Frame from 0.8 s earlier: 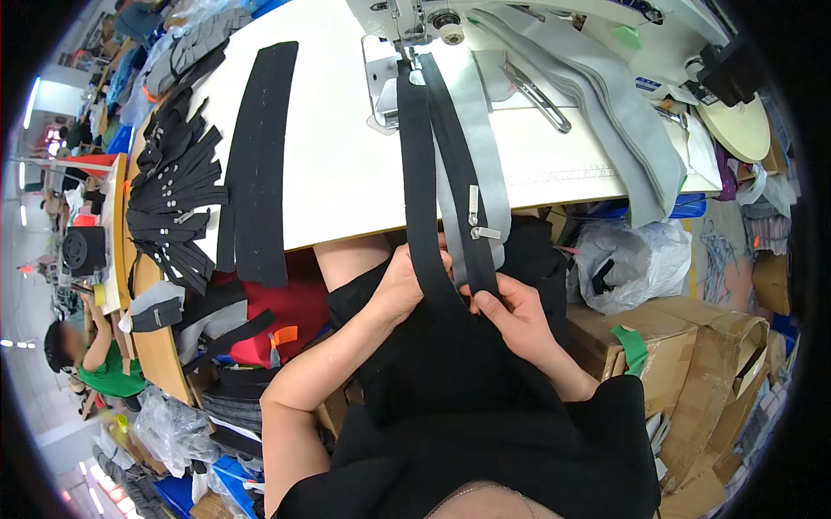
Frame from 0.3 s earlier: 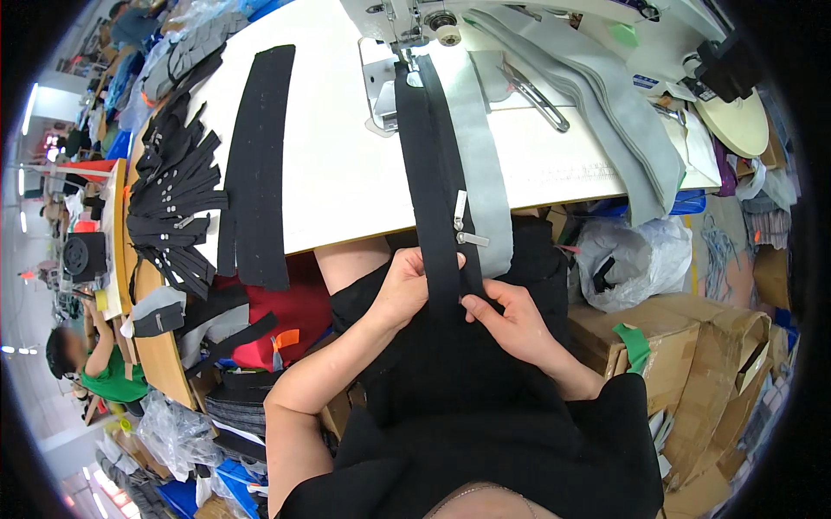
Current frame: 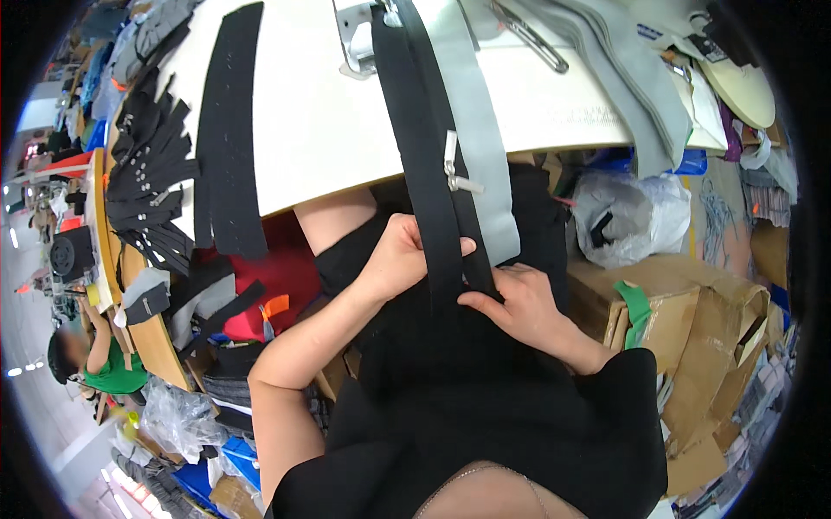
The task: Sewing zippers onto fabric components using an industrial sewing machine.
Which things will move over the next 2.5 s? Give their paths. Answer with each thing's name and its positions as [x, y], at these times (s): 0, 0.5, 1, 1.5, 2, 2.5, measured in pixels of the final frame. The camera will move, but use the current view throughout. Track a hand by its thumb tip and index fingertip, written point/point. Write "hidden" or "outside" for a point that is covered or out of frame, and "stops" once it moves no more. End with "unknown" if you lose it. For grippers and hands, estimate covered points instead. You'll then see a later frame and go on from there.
black zipper with gray fabric strip: [462, 143] [472, 167] [471, 164] [464, 150] stops
black fabric strip: [418, 149] [426, 172] [421, 166] [406, 148] [409, 141] [416, 126]
left hand: [469, 241]/[468, 247] [475, 265]/[472, 267] [469, 269]/[465, 267] [383, 163]/[385, 116] [376, 106]/[388, 78] [383, 69]/[393, 57]
right hand: [462, 298]/[490, 291] [492, 314]/[484, 306] [490, 321]/[480, 313] [490, 323]/[477, 313] [486, 324]/[471, 318] [478, 314]/[466, 307]

